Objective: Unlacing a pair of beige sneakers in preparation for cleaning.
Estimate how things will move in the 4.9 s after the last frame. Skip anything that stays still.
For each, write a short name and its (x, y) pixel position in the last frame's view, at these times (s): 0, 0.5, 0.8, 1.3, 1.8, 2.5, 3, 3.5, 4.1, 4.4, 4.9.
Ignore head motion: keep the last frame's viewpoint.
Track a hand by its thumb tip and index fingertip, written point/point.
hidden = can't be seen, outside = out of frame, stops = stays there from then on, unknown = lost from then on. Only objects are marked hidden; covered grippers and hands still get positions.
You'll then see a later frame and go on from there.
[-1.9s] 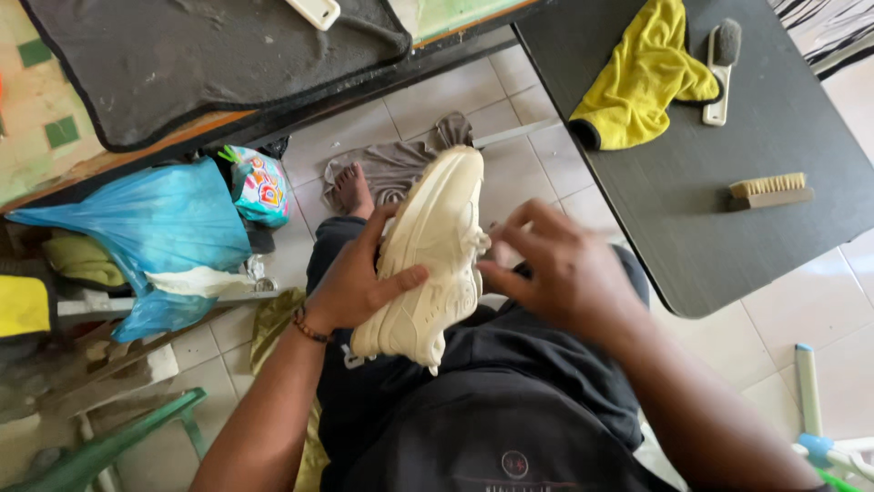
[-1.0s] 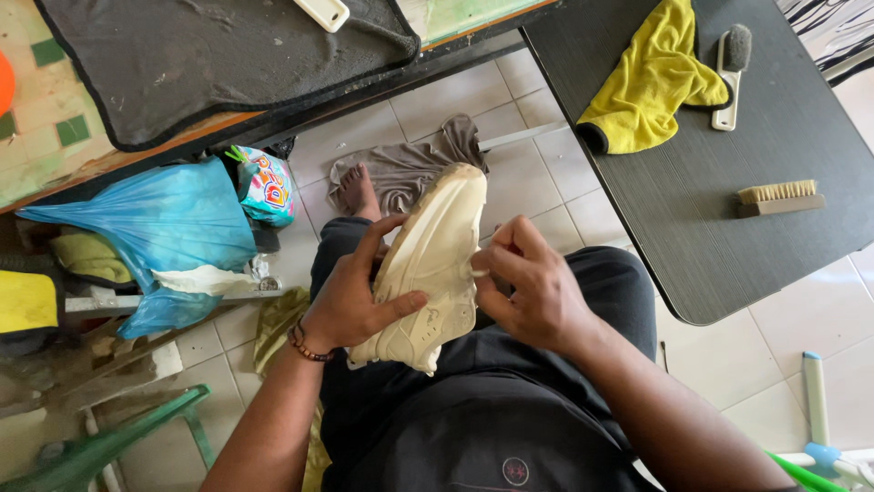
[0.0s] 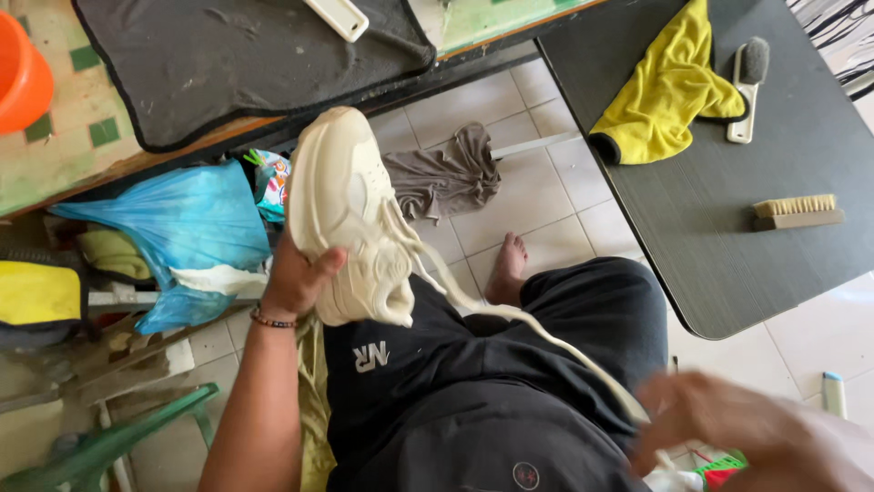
beige sneaker: (348, 219) (436, 281) (453, 289) (326, 313) (307, 261) (700, 178) (712, 177) stops
cream shoelace: (533, 323) (513, 352) (550, 347) hidden hidden (622, 336) (619, 251) (546, 197) (551, 205) (547, 191) (607, 172)
left hand: (344, 255)/(325, 193) (410, 327)/(426, 267) (429, 328)/(442, 260) (278, 339)/(319, 296) (257, 296)/(294, 239) (533, 223)/(525, 192) (614, 315)/(618, 246) (529, 214)/(519, 216) (594, 222)/(595, 218) (547, 223)/(543, 164) (477, 224)/(483, 223)
right hand: (716, 456)/(665, 432) (497, 288)/(505, 282) (550, 280)/(556, 281) unknown

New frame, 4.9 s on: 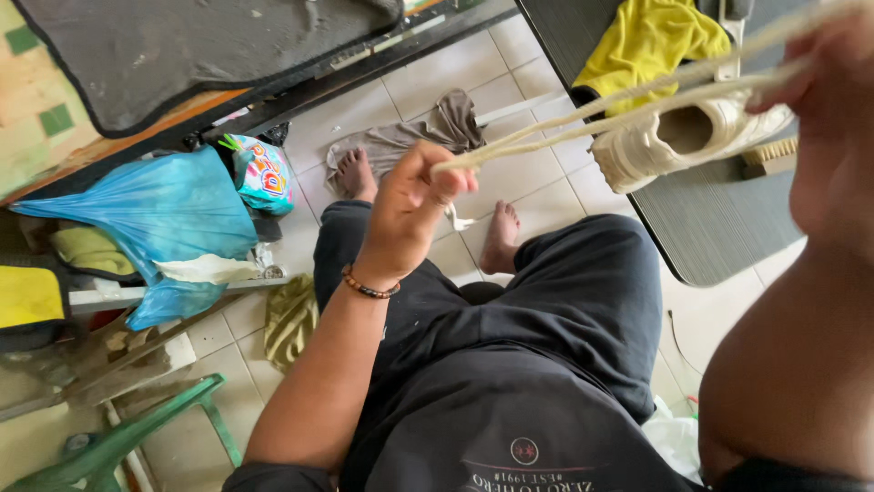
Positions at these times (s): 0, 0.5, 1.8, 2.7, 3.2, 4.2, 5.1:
cream shoelace: (587, 123) (458, 150) (460, 210) (459, 177) outside hidden hidden
left hand: (457, 189)/(463, 188) (441, 138)/(451, 153) (444, 192)/(471, 197) (457, 193)/(463, 172) outside outside outside
right hand: (814, 93)/(805, 57) (488, 260)/(496, 178) (490, 252)/(496, 210) (482, 180)/(479, 160) (445, 169)/(432, 171) unknown

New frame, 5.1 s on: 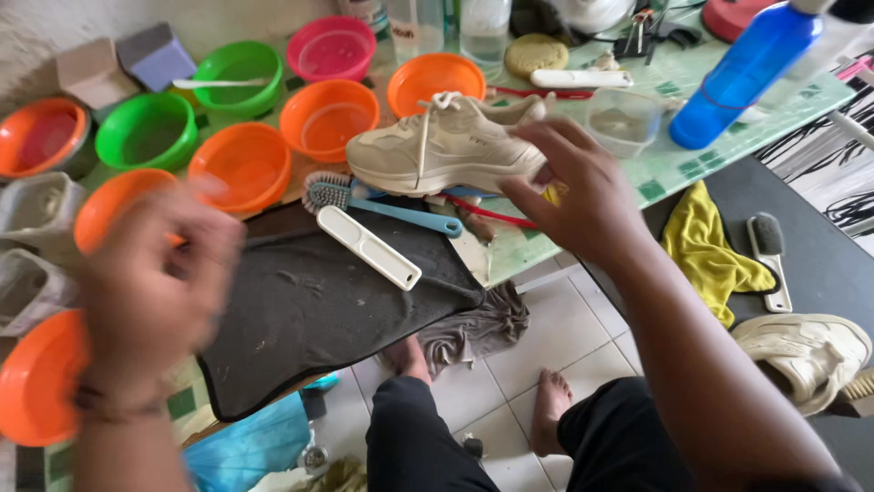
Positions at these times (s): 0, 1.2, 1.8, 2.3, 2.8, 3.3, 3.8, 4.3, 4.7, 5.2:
beige sneaker: (445, 150) (451, 466) (441, 470) (313, 437) (437, 450) (476, 472) outside (507, 452) (524, 461) (523, 461)
cream shoelace: (432, 116) outside outside outside outside outside outside outside outside outside
left hand: (217, 226)/(216, 208) outside/(470, 491) outside/(449, 491) outside/(332, 480) outside outside outside outside/(514, 490) outside/(527, 487) outside/(536, 489)
right hand: (502, 196)/(507, 151) outside outside outside outside outside outside outside outside outside

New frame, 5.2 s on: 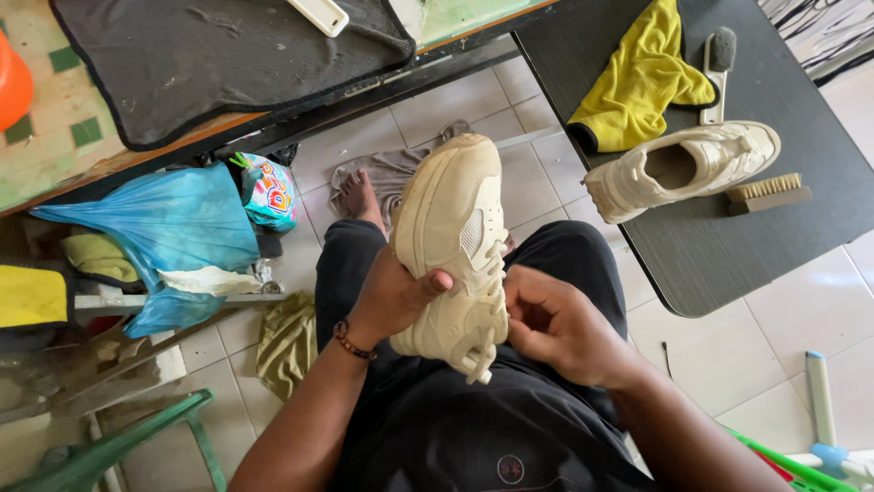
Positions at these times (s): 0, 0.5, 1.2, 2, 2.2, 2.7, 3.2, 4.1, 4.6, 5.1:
beige sneaker: (452, 256) (442, 252) (437, 261) (487, 253) (467, 253) (462, 251) (503, 272) (456, 246) (487, 255) (419, 222)
cream shoelace: (494, 271) (486, 266) (468, 260) (483, 249) (475, 253) (469, 241) (478, 282) (473, 295) (480, 252) (436, 222)
left hand: (465, 269)/(445, 226) (444, 244)/(440, 212) (420, 231)/(471, 231) (451, 252)/(452, 245) (448, 249)/(443, 249) (452, 246)/(450, 246) (468, 258)/(464, 265) (438, 252)/(437, 262) (453, 270)/(455, 272) (408, 242)/(407, 247)
right hand: (496, 323)/(504, 324) (496, 301)/(499, 296) (480, 292)/(481, 291) (494, 275)/(501, 286) (486, 275)/(504, 276) (470, 271)/(475, 279) (484, 312)/(494, 327) (518, 422)/(535, 418) (469, 297)/(485, 314) (492, 380)/(472, 359)

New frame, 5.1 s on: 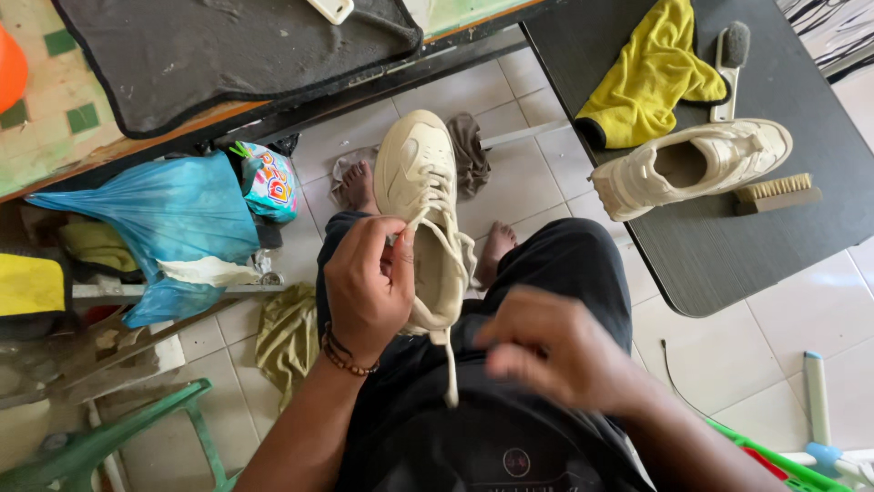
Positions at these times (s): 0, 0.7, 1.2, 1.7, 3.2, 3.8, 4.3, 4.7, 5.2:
beige sneaker: (422, 219) (490, 266) (479, 257) (472, 285) (461, 294) (464, 247) (465, 257) (453, 251) (471, 282)
cream shoelace: (440, 219) (487, 263) (497, 257) (489, 270) (476, 295) (483, 240) (477, 266) (461, 232) (483, 255)
left hand: (410, 239)/(409, 244) (467, 273)/(473, 266) (479, 274)/(475, 279) (473, 284)/(472, 289) (425, 281)/(431, 291) (452, 259)/(456, 263) (449, 254)/(446, 267) (448, 267)/(443, 287) (488, 269)/(491, 267)
right hand: (496, 382)/(475, 360) (507, 257)/(505, 258) (518, 240)/(519, 248) (514, 247)/(515, 257) (608, 243)/(604, 268) (477, 269)/(492, 266) (492, 277)/(513, 262) (494, 269)/(516, 279) (495, 282)/(513, 302)

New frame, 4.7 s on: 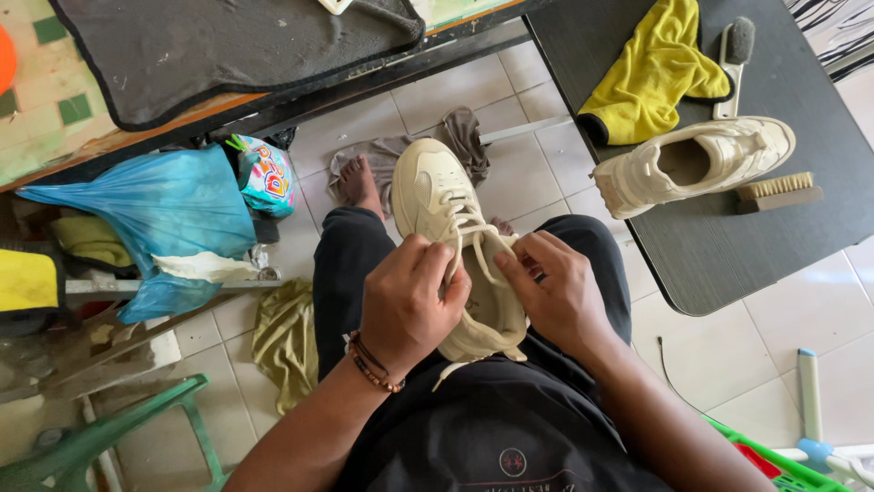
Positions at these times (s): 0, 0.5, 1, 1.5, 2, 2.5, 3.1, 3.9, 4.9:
beige sneaker: (457, 249) (475, 280) (487, 261) (495, 267) (499, 262) (499, 246) (510, 244) (521, 238) (577, 197)
cream shoelace: (466, 230) (488, 252) (496, 250) (505, 250) (521, 272) (511, 256) (519, 247) (539, 229) (586, 259)
left hand: (453, 264)/(448, 285) (493, 267)/(496, 266) (504, 252)/(494, 260) (501, 237)/(496, 239) (516, 239)/(510, 248) (515, 232)/(521, 235) (527, 242)/(526, 231) (575, 292)/(537, 285) (522, 408)/(519, 430)
right hand: (497, 267)/(520, 277) (499, 280)/(517, 300) (512, 269)/(532, 292) (517, 260)/(535, 289) (523, 252)/(541, 285) (521, 242)/(538, 277) (536, 241)/(556, 268) (574, 247)/(574, 259) (651, 207)/(646, 220)

